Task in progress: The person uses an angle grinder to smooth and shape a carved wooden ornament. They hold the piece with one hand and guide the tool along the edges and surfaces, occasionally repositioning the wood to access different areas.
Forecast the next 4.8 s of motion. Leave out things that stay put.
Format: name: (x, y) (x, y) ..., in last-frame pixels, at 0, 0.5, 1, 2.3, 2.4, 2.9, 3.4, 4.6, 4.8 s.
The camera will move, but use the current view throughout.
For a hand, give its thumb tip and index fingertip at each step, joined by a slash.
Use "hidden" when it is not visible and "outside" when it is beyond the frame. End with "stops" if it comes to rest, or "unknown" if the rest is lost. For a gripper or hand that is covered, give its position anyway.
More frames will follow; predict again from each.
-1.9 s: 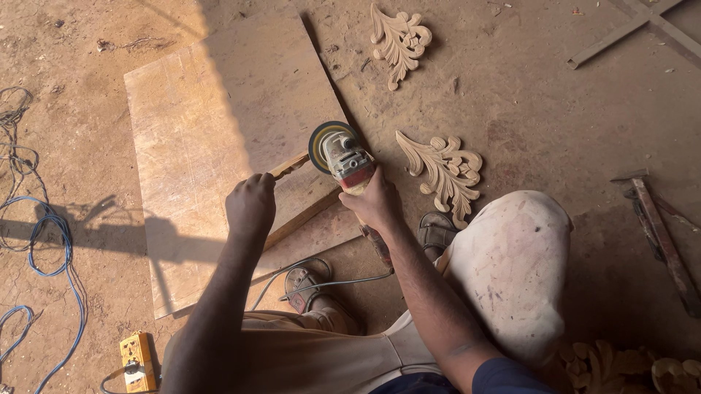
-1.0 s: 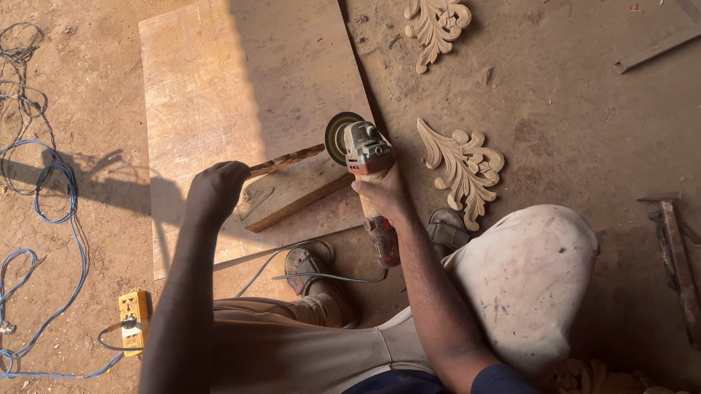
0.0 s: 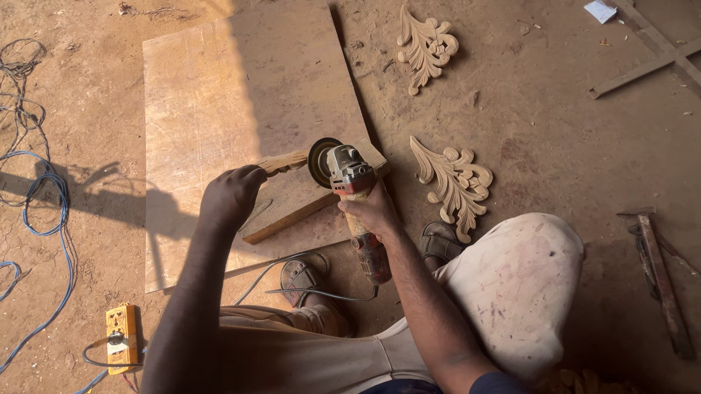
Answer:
red and grey angle grinder: (355, 197) (380, 185) (377, 188) (402, 178) (402, 182) (375, 181) (370, 184) (380, 189) (367, 190)
long carved wooden leaf ornament: (266, 167) (273, 160) (271, 169) (311, 175) (305, 176) (271, 185) (283, 185) (283, 171) (294, 174)
left hand: (261, 177)/(265, 177) (249, 174)/(247, 171) (243, 175)/(243, 174) (308, 173)/(299, 168) (304, 171)/(293, 167) (300, 169)/(296, 170) (309, 174)/(308, 174) (271, 163)/(271, 154) (286, 165)/(285, 160)
right hand: (343, 204)/(352, 174) (370, 182)/(373, 167) (364, 191)/(368, 171) (388, 179)/(394, 158) (388, 187)/(396, 164) (363, 196)/(390, 171) (361, 200)/(391, 169) (368, 193)/(370, 168) (354, 197)/(357, 169)

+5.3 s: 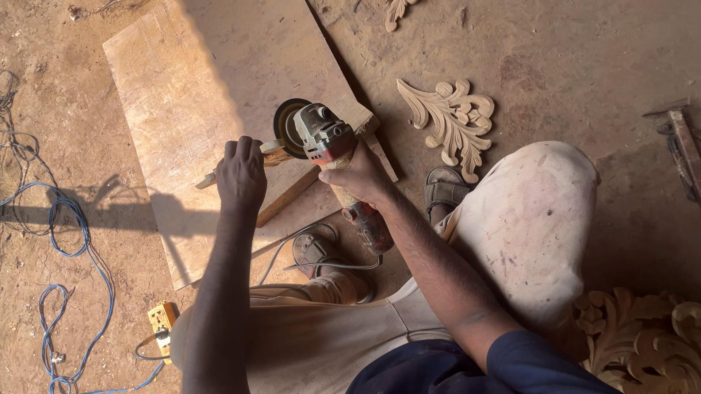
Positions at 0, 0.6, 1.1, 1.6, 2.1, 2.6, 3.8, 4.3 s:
red and grey angle grinder: (338, 164) (336, 151) (360, 151) (335, 167) (358, 149) (359, 150) (374, 138) (375, 133)
long carved wooden leaf ornament: (254, 159) (242, 160) (251, 161) (245, 160) (243, 168) (215, 165) (259, 193) (291, 186)
left hand: (257, 154)/(257, 151) (244, 155)/(248, 152) (219, 154)/(224, 142) (224, 155)/(225, 147) (196, 153)/(184, 135) (164, 171)/(160, 170) (240, 162)/(236, 169) (307, 226)/(272, 201)
right hand: (325, 178)/(325, 146) (329, 172)/(354, 131) (346, 159)/(359, 128) (325, 177)/(317, 151) (343, 154)/(343, 130) (346, 155)/(349, 126) (361, 140)/(368, 117) (363, 131)/(373, 108)

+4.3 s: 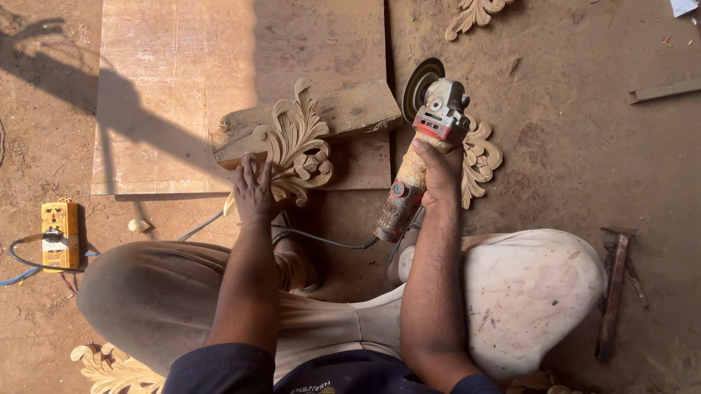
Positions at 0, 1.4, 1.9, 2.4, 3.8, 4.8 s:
red and grey angle grinder: (424, 148) (391, 162) (386, 176) (387, 174) (417, 148) (406, 172)
long carved wooden leaf ornament: (290, 148) (284, 57) (257, 5) (251, 22) (267, 116) (308, 106)
left hand: (289, 195)/(264, 154) (283, 146)/(251, 92) (256, 129)/(207, 59) (268, 125)/(214, 76) (255, 99)/(262, 96) (346, 102)/(327, 89)
right hand: (416, 141)/(431, 122) (378, 168)/(386, 128) (384, 180)/(377, 148) (380, 178)/(378, 144) (405, 147)/(418, 121) (392, 180)/(420, 168)

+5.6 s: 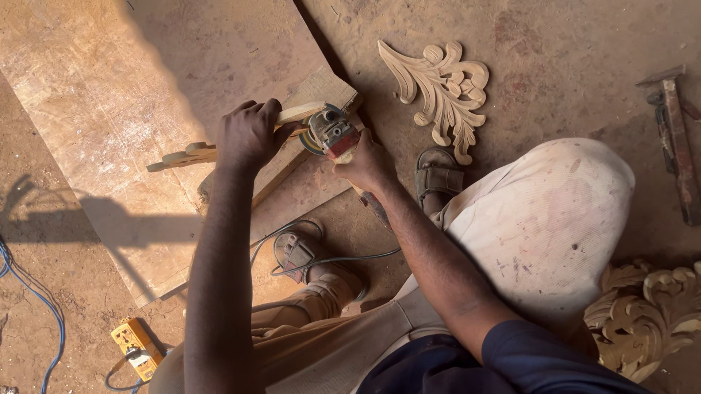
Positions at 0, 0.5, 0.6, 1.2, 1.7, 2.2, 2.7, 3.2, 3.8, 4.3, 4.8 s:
red and grey angle grinder: (346, 150) (353, 161) (353, 159) (342, 155) (346, 158) (343, 164) (337, 171) (338, 171) (327, 159) (339, 157) (333, 148)
long carved wooden leaf ornament: (239, 140) (232, 140) (228, 141) (219, 153) (204, 161) (209, 155) (208, 156) (205, 159) (190, 174) (201, 176) (220, 186)
left hand: (298, 127)/(272, 120) (262, 127)/(225, 123) (252, 127)/(214, 126) (277, 139)/(237, 148) (185, 184)/(152, 174) (219, 164)/(176, 165) (234, 159)/(190, 166) (235, 169)/(190, 177) (239, 153)/(204, 170) (254, 155)/(219, 160) (263, 155)/(239, 160)
right hand: (340, 171)/(361, 136) (338, 165)/(337, 148) (339, 162)/(338, 147) (331, 168)/(345, 124) (339, 157)/(329, 133) (332, 168)/(319, 137) (327, 187)/(310, 146) (336, 181)/(317, 139) (319, 180)/(320, 131) (326, 175)/(329, 130) (329, 178)/(348, 137)

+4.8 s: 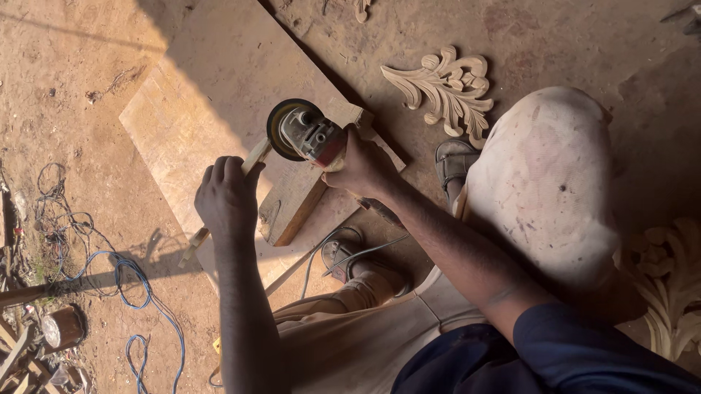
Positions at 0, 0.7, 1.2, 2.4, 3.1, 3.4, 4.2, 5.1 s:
red and grey angle grinder: (331, 151) (328, 157) (325, 161) (354, 138) (330, 175) (323, 188) stops
long carved wooden leaf ornament: (231, 195) (244, 196) (243, 196) (222, 187) (186, 216) (186, 215) (187, 212) (188, 210)
left hand: (264, 165)/(243, 171) (280, 161)/(260, 167) (281, 164)/(261, 168) (136, 194)/(160, 195) (111, 229)/(112, 232) (115, 225)/(117, 230) (119, 224)/(122, 227) (121, 219)/(127, 225)
right hand: (331, 179)/(344, 139) (330, 184)/(345, 144) (329, 189)/(341, 149) (345, 144)/(342, 118) (320, 186)/(308, 159) (315, 200)/(306, 163) stops

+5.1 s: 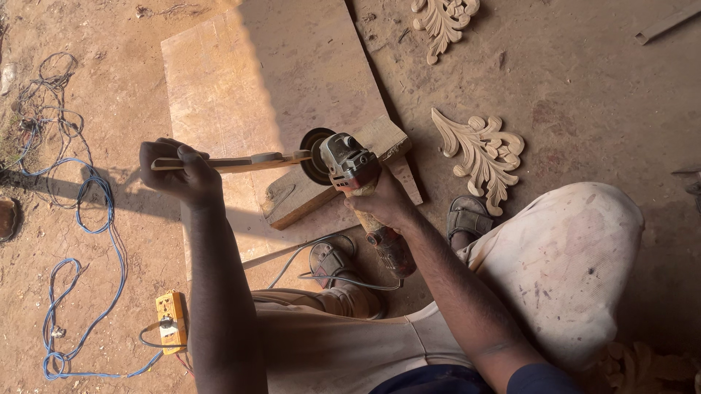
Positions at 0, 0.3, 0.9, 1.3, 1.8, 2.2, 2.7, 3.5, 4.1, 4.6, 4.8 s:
red and grey angle grinder: (360, 194) (361, 193) (365, 194) (367, 192) (389, 178) (400, 171) (405, 169) (385, 180) (361, 177) (385, 177) (391, 177)
long carved wooden leaf ornament: (238, 163) (240, 164) (219, 166) (207, 164) (248, 165) (242, 187) (246, 188) (247, 148) (260, 150) (272, 137) (283, 139)
left hand: (178, 145)/(179, 154) (185, 151)/(174, 150) (143, 157)/(141, 163) (93, 172)/(104, 177) (164, 173)/(163, 171) (176, 193)/(148, 209) (228, 150)/(228, 160) (258, 152)/(251, 159) (281, 152)/(274, 158) (284, 154)/(274, 162) (284, 160)/(271, 165)
right hand: (349, 205)/(357, 166) (350, 205)/(357, 166) (356, 200)/(351, 173) (361, 196)/(355, 174) (383, 176)/(378, 160) (397, 168)/(392, 153) (401, 165)/(397, 150) (373, 187)/(371, 159) (348, 201)/(368, 160) (374, 183)/(372, 153) (381, 178)/(382, 148)

